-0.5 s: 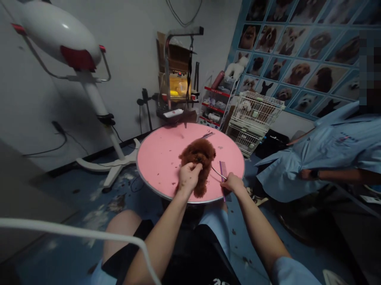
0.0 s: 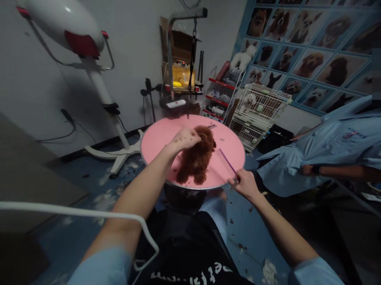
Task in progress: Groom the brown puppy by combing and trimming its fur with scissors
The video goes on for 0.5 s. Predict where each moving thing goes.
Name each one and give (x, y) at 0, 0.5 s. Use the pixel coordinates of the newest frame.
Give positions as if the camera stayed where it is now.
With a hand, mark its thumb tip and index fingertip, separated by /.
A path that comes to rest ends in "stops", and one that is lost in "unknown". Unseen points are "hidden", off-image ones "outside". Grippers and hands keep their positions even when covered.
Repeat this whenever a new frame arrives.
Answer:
curved silver scissors: (233, 182) (213, 178)
purple grooming comb: (227, 164) (206, 158)
right hand: (230, 178)/(233, 180) (216, 169)/(214, 169)

